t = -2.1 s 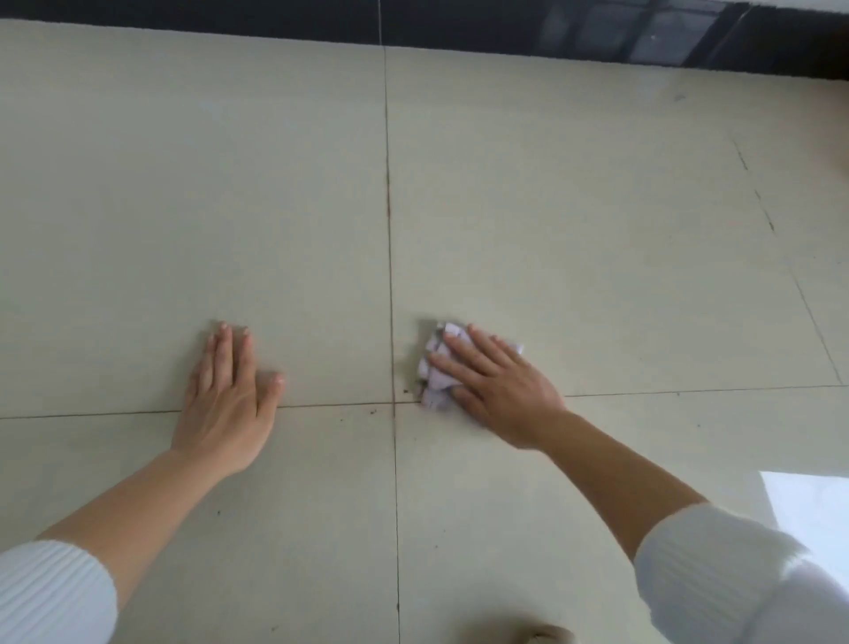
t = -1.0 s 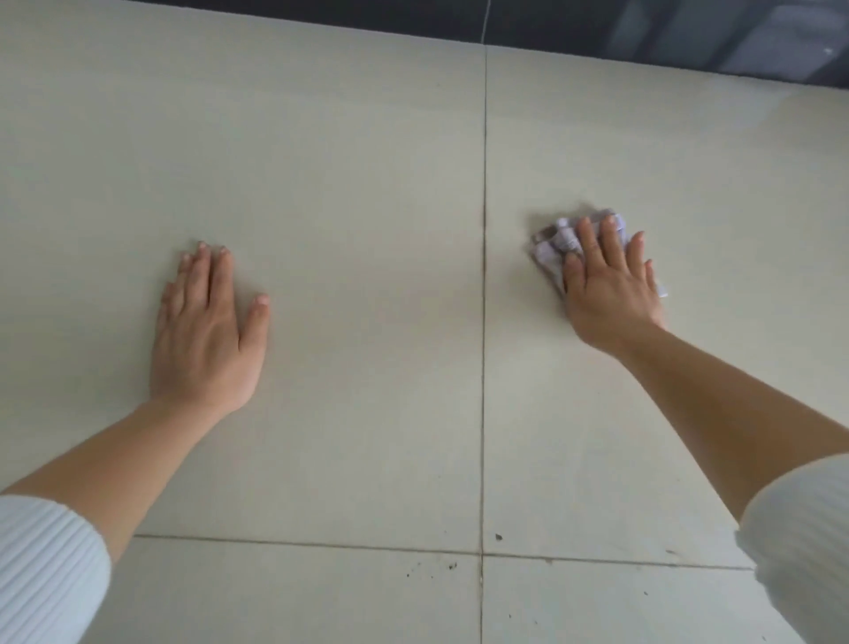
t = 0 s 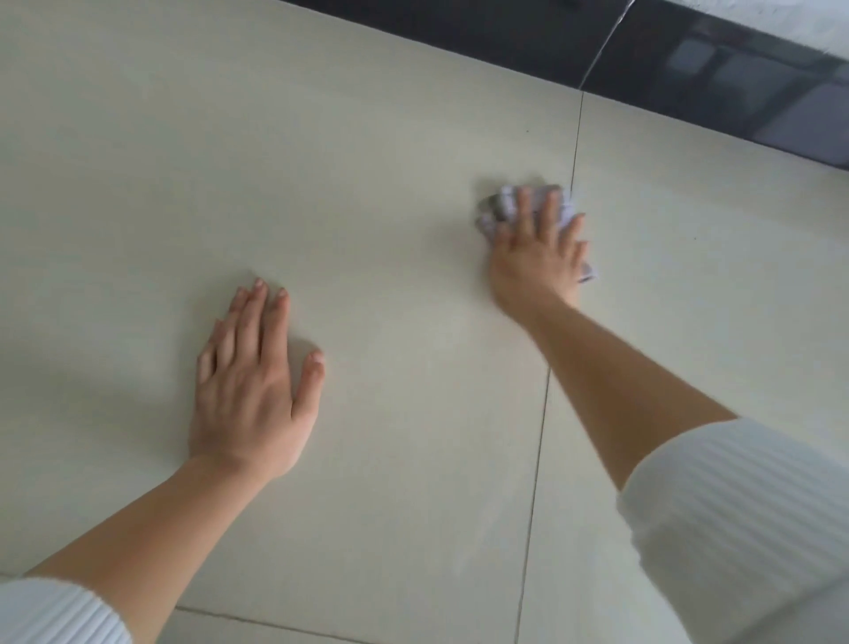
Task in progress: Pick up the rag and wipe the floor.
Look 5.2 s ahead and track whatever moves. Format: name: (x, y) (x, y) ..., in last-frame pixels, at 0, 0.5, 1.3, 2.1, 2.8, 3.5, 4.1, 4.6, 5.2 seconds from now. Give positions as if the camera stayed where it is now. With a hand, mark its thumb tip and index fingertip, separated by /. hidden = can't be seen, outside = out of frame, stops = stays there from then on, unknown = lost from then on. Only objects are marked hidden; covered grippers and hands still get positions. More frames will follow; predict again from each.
light purple rag: (532, 234) (581, 253) (530, 276) (544, 498) outside outside outside outside outside
left hand: (311, 352)/(272, 297) (309, 351)/(273, 296) (307, 349)/(272, 295) (314, 358)/(283, 299) (332, 591)/(312, 488) outside outside outside outside
right hand: (505, 223)/(523, 185) (571, 246)/(579, 207) (526, 283)/(517, 237) (521, 513)/(535, 447) outside/(429, 600) outside outside outside outside

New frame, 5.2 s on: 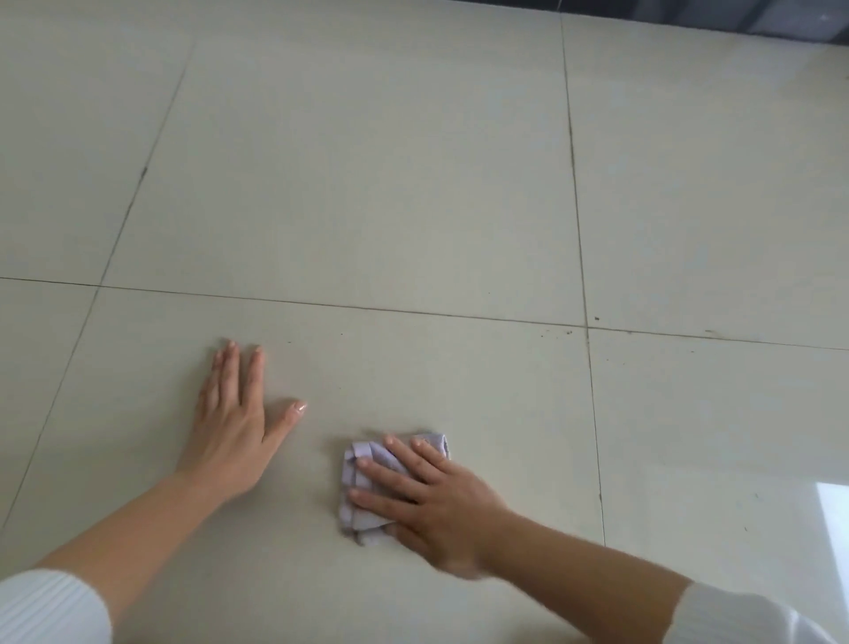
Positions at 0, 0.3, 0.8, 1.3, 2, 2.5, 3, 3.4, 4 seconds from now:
light purple rag: (391, 485) (510, 301) (358, 455) (293, 353) (348, 287) (309, 369) (305, 272) (228, 339) (313, 183)
left hand: (302, 402)/(254, 351) (235, 387)/(183, 353) (223, 397)/(174, 364) (212, 389)/(180, 363) (183, 388)/(183, 363) (169, 385)/(134, 343) (157, 371)/(80, 328) (110, 339)/(93, 314) (132, 256)/(112, 229)
right hand: (395, 523)/(363, 488) (496, 300)/(499, 265) (376, 479)/(338, 457) (273, 383)/(260, 343) (329, 299)/(327, 268) (303, 394)/(290, 361) (277, 279)/(286, 240) (222, 354)/(219, 332) (288, 186)/(299, 155)

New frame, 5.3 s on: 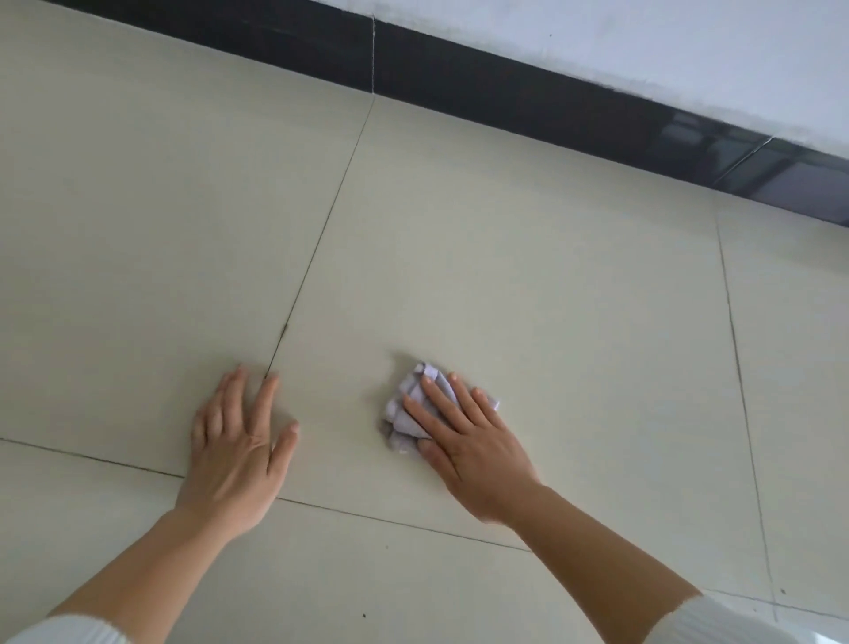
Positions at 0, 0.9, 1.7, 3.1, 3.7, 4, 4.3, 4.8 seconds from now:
light purple rag: (434, 410) (446, 315) (468, 258) (384, 367) (446, 307) (318, 330) (322, 426) (398, 430)
left hand: (292, 422)/(268, 372) (355, 342)/(316, 304) (353, 341)/(317, 304) (305, 351)/(276, 306) (183, 419)/(136, 372) (181, 423)/(137, 373) (186, 417)/(139, 372) (188, 418)/(139, 376)
right hand: (426, 437)/(411, 394) (444, 332)/(430, 297) (467, 268)/(460, 239) (372, 386)/(361, 344) (424, 304)/(436, 268) (296, 343)/(294, 299) (324, 454)/(298, 412) (377, 444)/(382, 396)

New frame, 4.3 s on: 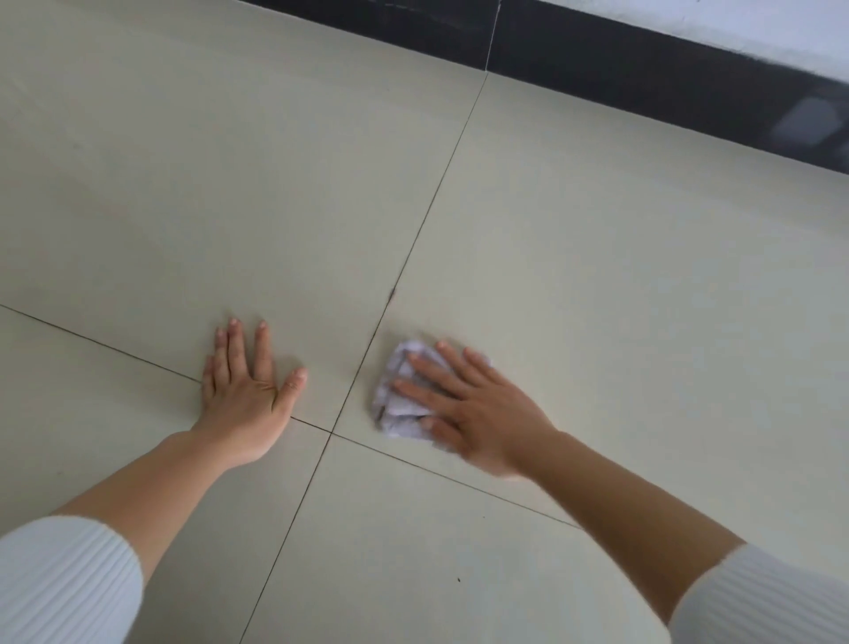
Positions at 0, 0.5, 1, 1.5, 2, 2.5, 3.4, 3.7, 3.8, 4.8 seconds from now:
light purple rag: (424, 390) (499, 404) (561, 434) (334, 573) (456, 310) (264, 388) (381, 215) (297, 274) (370, 241) (467, 161)
left hand: (299, 367)/(260, 320) (301, 367)/(260, 323) (338, 373)/(311, 323) (361, 388)/(347, 333) (226, 326)/(196, 267) (206, 323)/(195, 277) (207, 321)/(196, 275) (205, 232)/(199, 204) (218, 211)/(206, 184) (226, 214)/(213, 188)
right hand: (425, 418)/(401, 374) (480, 414)/(482, 369) (556, 444)/(556, 391) (328, 623)/(315, 558) (440, 313)/(456, 274) (239, 410)/(250, 372) (353, 214)/(383, 183) (300, 289)/(298, 250) (366, 247)/(379, 209) (449, 160)/(468, 135)

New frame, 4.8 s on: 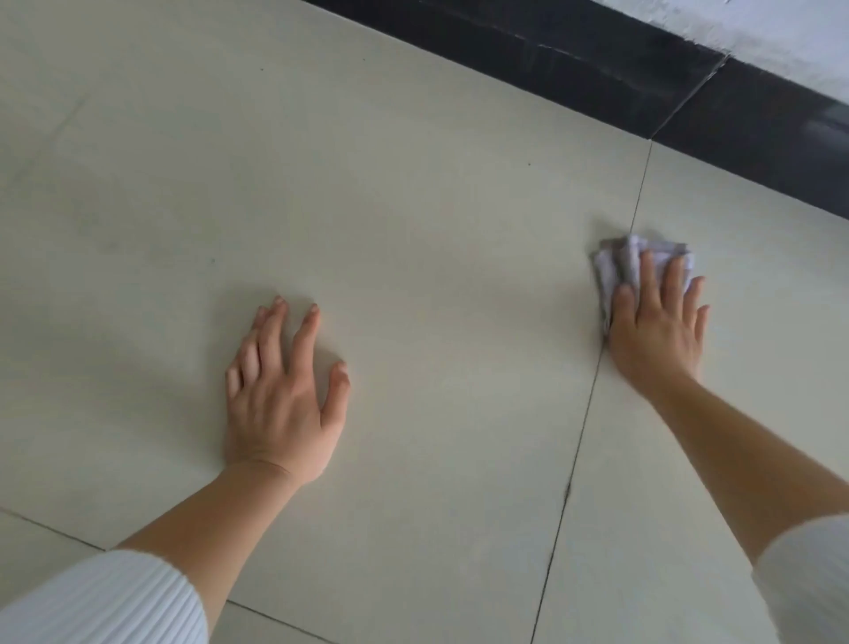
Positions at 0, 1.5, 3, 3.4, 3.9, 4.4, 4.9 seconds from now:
light purple rag: (645, 288) (559, 297) (378, 533) (554, 593) outside outside outside
left hand: (337, 366)/(308, 314) (338, 368)/(312, 316) (95, 438)/(123, 373) (102, 445)/(126, 380) (109, 551)/(142, 476) (109, 636)/(135, 542) outside/(116, 556)
right hand: (623, 286)/(643, 247) (542, 302)/(557, 255) (355, 536)/(404, 485) (522, 583)/(583, 560) outside outside outside

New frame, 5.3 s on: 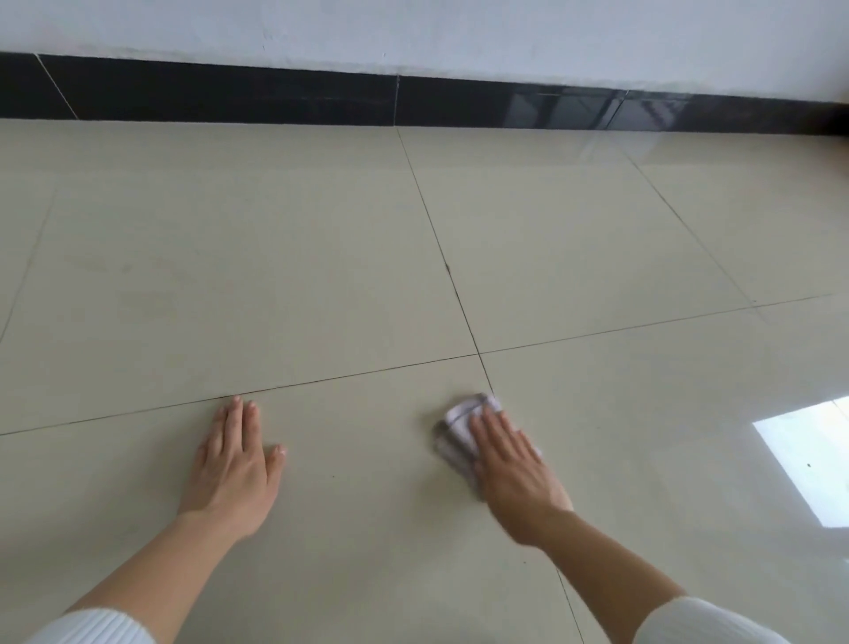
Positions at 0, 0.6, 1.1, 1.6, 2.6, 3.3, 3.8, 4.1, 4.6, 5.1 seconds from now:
light purple rag: (476, 441) (302, 579) (363, 361) (346, 414) (292, 303) (238, 313) (144, 360) (197, 319) (100, 305) (256, 207)
left hand: (278, 442)/(245, 401) (246, 471)/(219, 431) (149, 522)/(62, 513) (169, 488)/(107, 467) (97, 458)/(48, 437) (20, 390)/outside (18, 393)/outside stops
right hand: (481, 457)/(486, 406) (329, 602)/(296, 561) (345, 370)/(353, 336) (352, 430)/(336, 396) (278, 313)/(284, 281) (239, 324)/(234, 294) (141, 386)/(123, 361) (202, 332)/(190, 312) (91, 325)/(84, 301) (233, 209)/(254, 191)

